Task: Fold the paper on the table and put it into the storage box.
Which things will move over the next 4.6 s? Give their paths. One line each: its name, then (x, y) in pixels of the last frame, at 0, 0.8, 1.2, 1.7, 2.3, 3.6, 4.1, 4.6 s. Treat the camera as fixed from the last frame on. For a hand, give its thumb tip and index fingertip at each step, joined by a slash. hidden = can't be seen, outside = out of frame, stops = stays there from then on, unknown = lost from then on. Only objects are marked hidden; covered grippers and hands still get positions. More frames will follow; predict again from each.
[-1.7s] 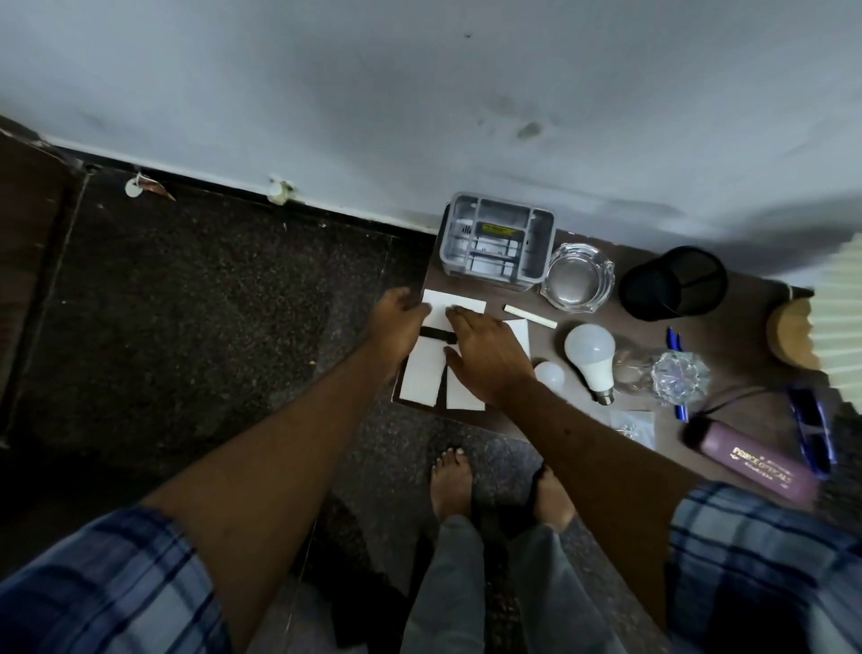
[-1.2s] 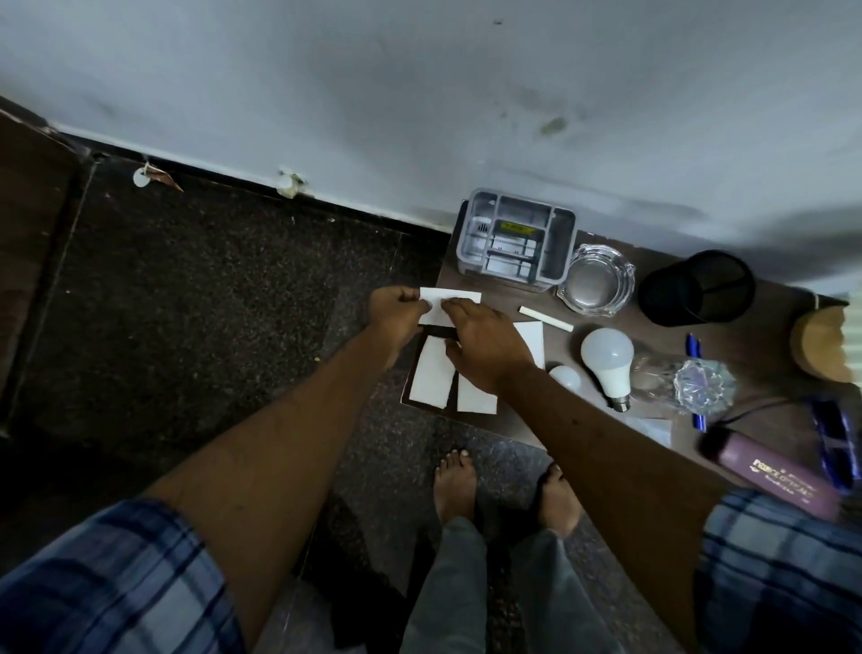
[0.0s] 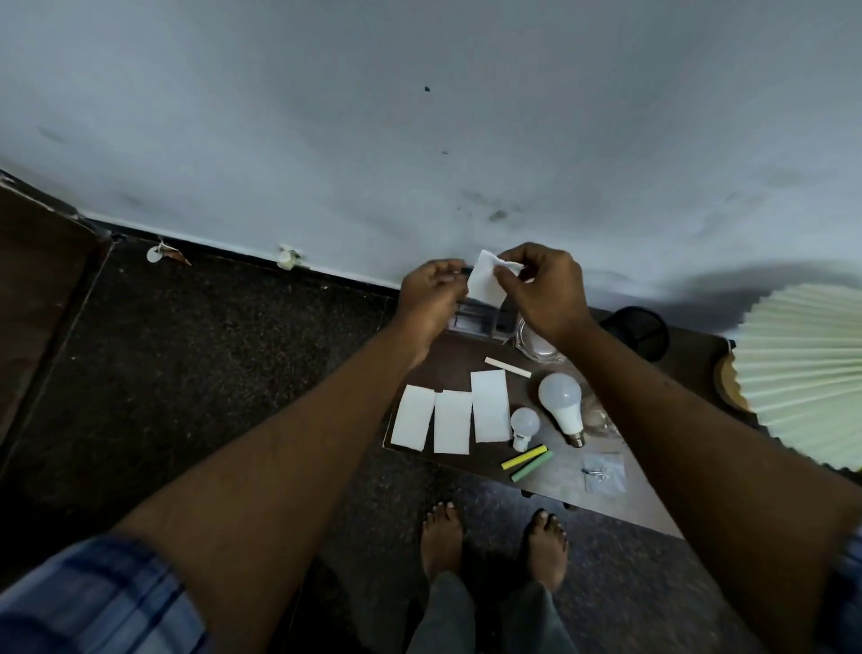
folded white paper: (412, 417) (412, 417) (412, 417) (412, 417) (412, 416) (419, 398) (449, 314) (458, 273)
left hand: (464, 288)/(463, 272) (456, 278)/(457, 262) (440, 288)/(441, 270) (413, 346)/(416, 329) (392, 412)/(389, 398) (407, 396)/(405, 392) (435, 313)/(432, 304) (436, 293)/(439, 273)
right hand: (502, 270)/(499, 266) (490, 263)/(488, 258) (479, 271)/(483, 266) (475, 297)/(477, 279) (419, 412)/(429, 389) (423, 390)/(425, 352) (457, 307)/(466, 311) (456, 276)/(460, 277)

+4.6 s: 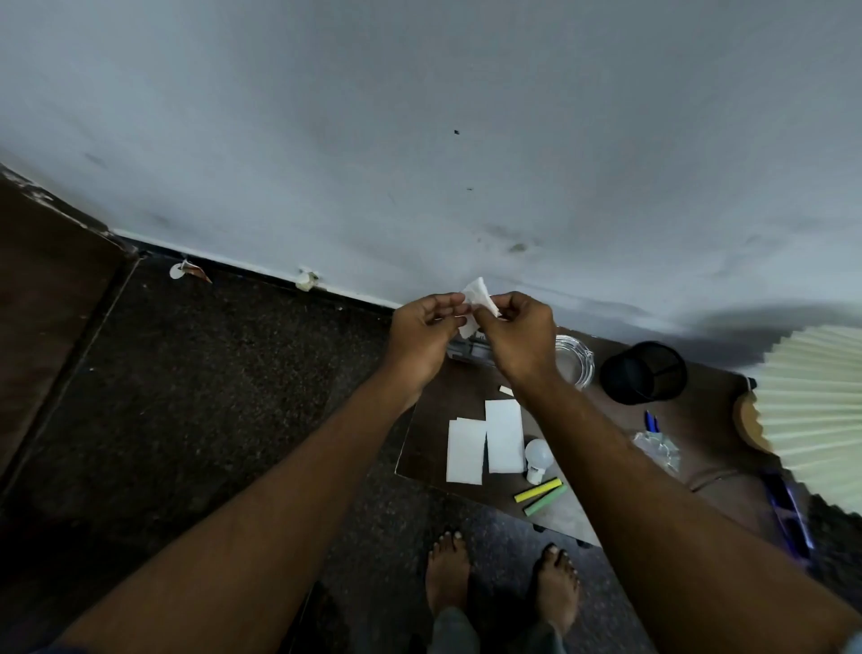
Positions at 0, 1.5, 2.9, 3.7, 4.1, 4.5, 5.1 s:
folded white paper: (477, 302) (463, 324) (470, 314) stops
folded white paper: (466, 450) (466, 450) (438, 429) (419, 419) (444, 415) (490, 385) (549, 329)
left hand: (456, 322)/(459, 303) (435, 333)/(438, 316) (408, 423)/(412, 413) (411, 409)/(407, 407) (436, 404)/(437, 397) (491, 373)/(498, 362) (521, 342)/(530, 316)
right hand: (476, 306)/(479, 307) (452, 335)/(453, 321) (440, 441)/(444, 407) (436, 425)/(443, 399) (449, 411)/(456, 396) (501, 376)/(507, 382) (564, 327)/(564, 331)

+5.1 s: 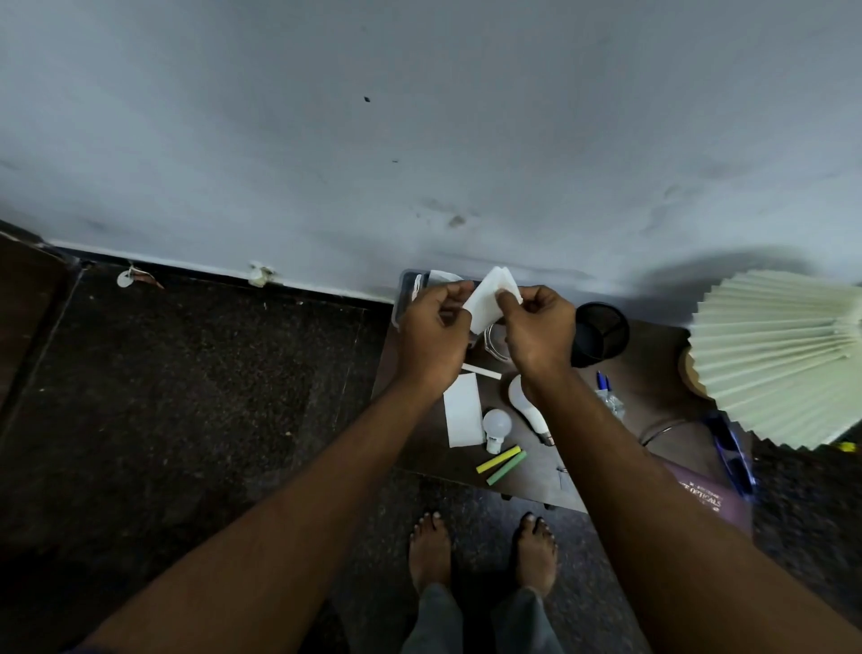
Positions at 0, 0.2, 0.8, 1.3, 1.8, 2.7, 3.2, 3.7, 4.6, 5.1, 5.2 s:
folded white paper: (490, 298) (500, 294) (489, 278) (480, 294) stops
folded white paper: (463, 410) (463, 410) (463, 410) (463, 410) (463, 410) (445, 394) (387, 391) (378, 395) (433, 327) (446, 285) (445, 284)
left hand: (461, 312)/(468, 286) (453, 302)/(460, 273) (469, 306)/(481, 278) (460, 320)/(472, 291) (462, 331)/(466, 309) (395, 412)/(398, 392) (375, 395)/(370, 390) (368, 389)/(370, 390) (421, 312)/(422, 304) (424, 289)/(427, 266) (422, 287)/(426, 266)
right hand: (502, 293)/(503, 298) (508, 288)/(509, 291) (483, 300)/(495, 276) (474, 314)/(481, 289) (480, 330)/(488, 307) (424, 430)/(440, 385) (383, 424)/(392, 372) (379, 408)/(381, 370) (442, 325)/(448, 323) (455, 281)/(463, 286) (454, 280)/(461, 282)

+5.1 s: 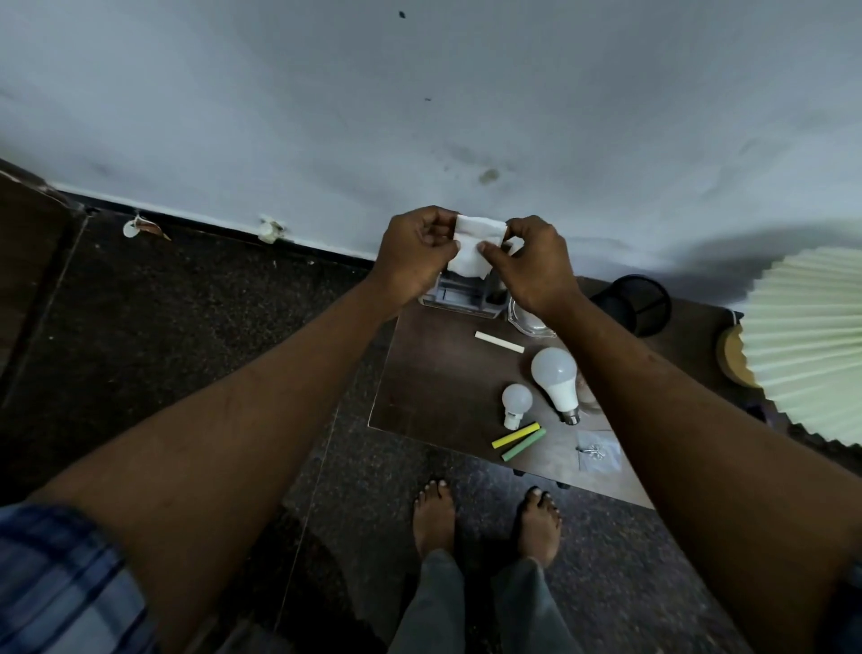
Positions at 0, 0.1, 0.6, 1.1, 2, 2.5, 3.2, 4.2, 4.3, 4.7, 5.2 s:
folded white paper: (475, 247) (474, 246) (467, 257) (467, 256) (466, 263) stops
white chalk stick: (500, 341) (500, 341) (500, 341) (500, 341) (500, 341) (500, 341) (500, 341) (482, 341) (481, 338) (468, 307) (455, 287)
left hand: (450, 250)/(454, 225) (448, 248)/(453, 225) (447, 258)/(454, 237) (449, 259)/(454, 240) (451, 283)/(454, 262) (477, 368)/(483, 352) (501, 409)/(506, 398) (477, 353)/(489, 341) (472, 352)/(479, 336) (444, 321)/(456, 299) (435, 301)/(439, 282)
right hand: (484, 244)/(493, 249) (484, 242)/(491, 245) (475, 254)/(483, 249) (474, 255)/(475, 248) (466, 278)/(478, 260) (495, 360)/(505, 355) (525, 403)/(529, 395) (497, 345)/(494, 329) (492, 344)/(491, 331) (467, 310)/(467, 291) (460, 275)/(460, 260)

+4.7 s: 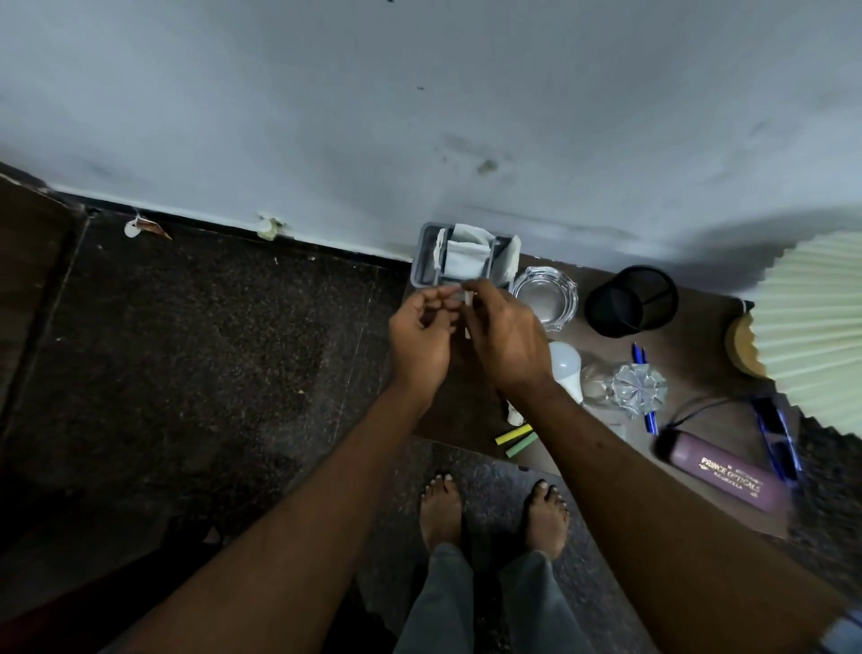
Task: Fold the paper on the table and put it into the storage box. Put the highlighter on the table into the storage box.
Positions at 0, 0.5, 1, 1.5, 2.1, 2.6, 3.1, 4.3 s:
white chalk stick: (469, 302) (455, 282) stops
yellow chalk stick: (513, 434) (513, 434) (513, 434) (513, 434) (513, 434) (525, 432) (521, 431) (471, 289)
left hand: (445, 317)/(456, 294) (435, 297)/(438, 277) (428, 319)/(433, 301) (441, 340)/(449, 323) (494, 420)/(497, 413) (500, 445)/(500, 434) (492, 445)/(495, 435) (459, 320)/(454, 306)
right hand: (468, 305)/(467, 287) (459, 270)/(460, 255) (451, 282)/(452, 270) (451, 296)/(453, 281) (504, 409)/(508, 412) (528, 443)/(547, 418) (526, 436)/(540, 420) (479, 277)/(483, 267)

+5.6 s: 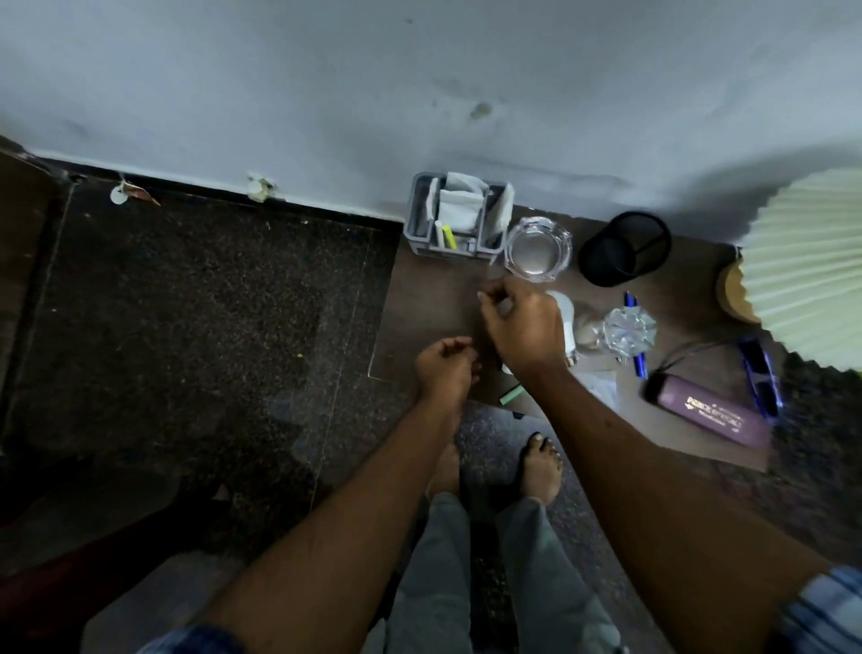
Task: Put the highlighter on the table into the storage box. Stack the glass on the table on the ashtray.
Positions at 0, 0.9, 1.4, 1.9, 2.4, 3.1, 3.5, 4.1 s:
green chalk stick: (513, 394) (519, 388) (505, 375) (469, 268) (466, 230) (464, 235) stops
left hand: (472, 353)/(474, 344) (507, 402)/(502, 398) (500, 388)/(493, 382) (458, 297)/(454, 285) (455, 278)/(451, 266) (456, 291)/(456, 281) (469, 290)/(469, 283) (591, 313)/(597, 306)
right hand: (484, 295)/(489, 296) (536, 375)/(546, 367) (525, 361)/(534, 357) (481, 254)/(484, 244) (471, 217)/(471, 207) (468, 226)/(473, 225) (482, 235)/(483, 233) (666, 287)/(664, 283)

